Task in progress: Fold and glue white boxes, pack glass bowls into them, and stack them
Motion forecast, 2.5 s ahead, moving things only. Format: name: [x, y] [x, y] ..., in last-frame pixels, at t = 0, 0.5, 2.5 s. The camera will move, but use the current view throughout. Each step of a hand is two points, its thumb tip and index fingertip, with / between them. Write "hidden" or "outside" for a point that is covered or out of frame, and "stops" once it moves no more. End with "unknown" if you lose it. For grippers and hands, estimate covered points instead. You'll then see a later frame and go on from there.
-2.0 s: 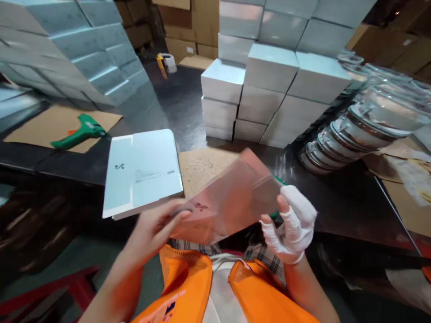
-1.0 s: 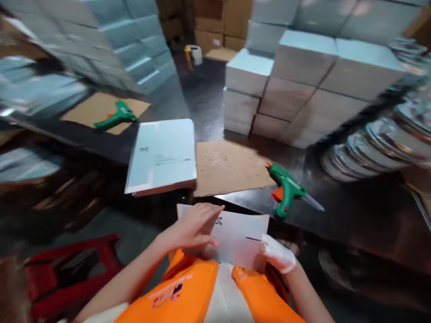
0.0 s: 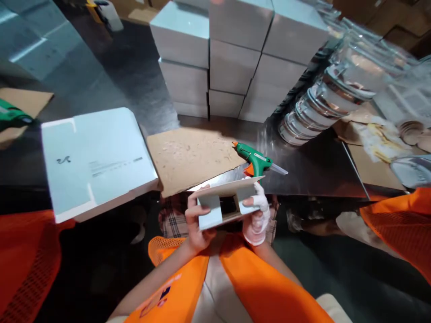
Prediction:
white cardboard box: [226, 206] [210, 202] [223, 203]
left hand: [212, 228]/[210, 210] [199, 212]/[196, 203] [207, 202]/[205, 191]
right hand: [246, 204]/[248, 185] [258, 178]/[261, 179] [244, 170]/[244, 165]

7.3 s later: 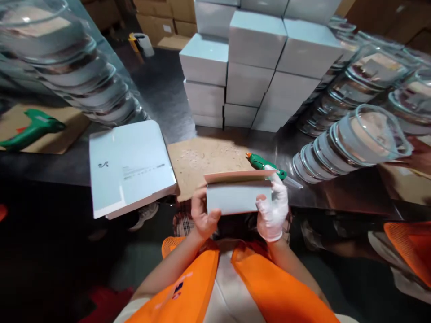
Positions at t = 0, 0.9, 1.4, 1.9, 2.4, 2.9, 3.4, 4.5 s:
white cardboard box: [238, 194] [217, 207] [235, 199] [231, 202] [228, 208] [236, 219] [224, 209] [201, 33]
green hot glue gun: [265, 165] [285, 169] [278, 171] [272, 173] [267, 175] [262, 171] stops
left hand: [217, 209]/[210, 186] [204, 202]/[198, 194] [230, 202]/[226, 193] [225, 205]/[219, 196] [217, 205]/[211, 195] [220, 203]/[204, 184] [204, 184]/[199, 183] [97, 166]/[90, 178]
right hand: [255, 194]/[262, 179] [275, 185]/[279, 188] unknown

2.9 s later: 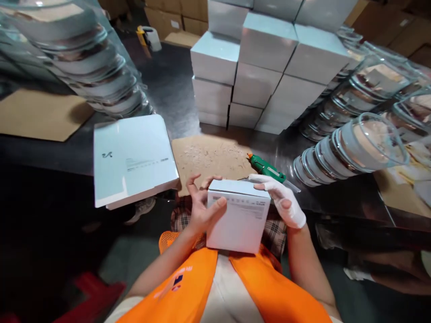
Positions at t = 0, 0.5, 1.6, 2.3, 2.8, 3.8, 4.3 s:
white cardboard box: [237, 216] [226, 206] [215, 34] stops
white cardboard box: [133, 159] [133, 159] [132, 159] [204, 223] [211, 216] [221, 206] [218, 201]
left hand: [224, 199]/[209, 179] [208, 179]/[203, 179] [103, 156]/[94, 168] [181, 221]/[195, 208] unknown
right hand: [278, 200]/[255, 187] [251, 227]/[263, 182] [238, 188]/[233, 179] unknown

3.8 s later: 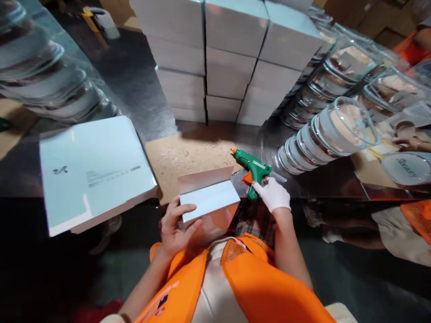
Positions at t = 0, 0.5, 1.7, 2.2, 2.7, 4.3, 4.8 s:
white cardboard box: [209, 208] [204, 204] [217, 195] [212, 205] [223, 212] [338, 176] [326, 174]
left hand: [196, 219]/[191, 212] [194, 211]/[188, 203] [212, 206]/[208, 197] [198, 205]/[194, 196] [207, 210]/[202, 197] [314, 183]/[308, 154] [309, 185]/[301, 154]

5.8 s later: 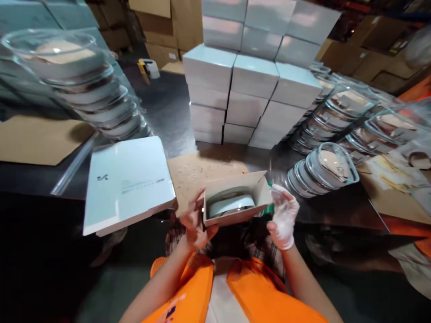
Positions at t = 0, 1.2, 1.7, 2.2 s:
white cardboard box: [236, 199] [229, 216] [235, 206] [228, 215]
green hot glue gun: [269, 208] [292, 185] hidden hidden
left hand: [216, 231]/[212, 204] [217, 216]/[209, 207] [229, 217]/[223, 209] [221, 219]/[214, 210]
right hand: [272, 224]/[274, 188] [274, 205]/[278, 206] unknown

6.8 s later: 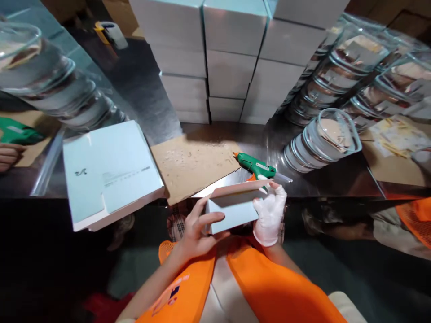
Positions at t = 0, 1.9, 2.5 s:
white cardboard box: [234, 208] [217, 203] [230, 208]
left hand: [227, 232]/[220, 217] [209, 206]/[201, 197] [216, 212]/[209, 198]

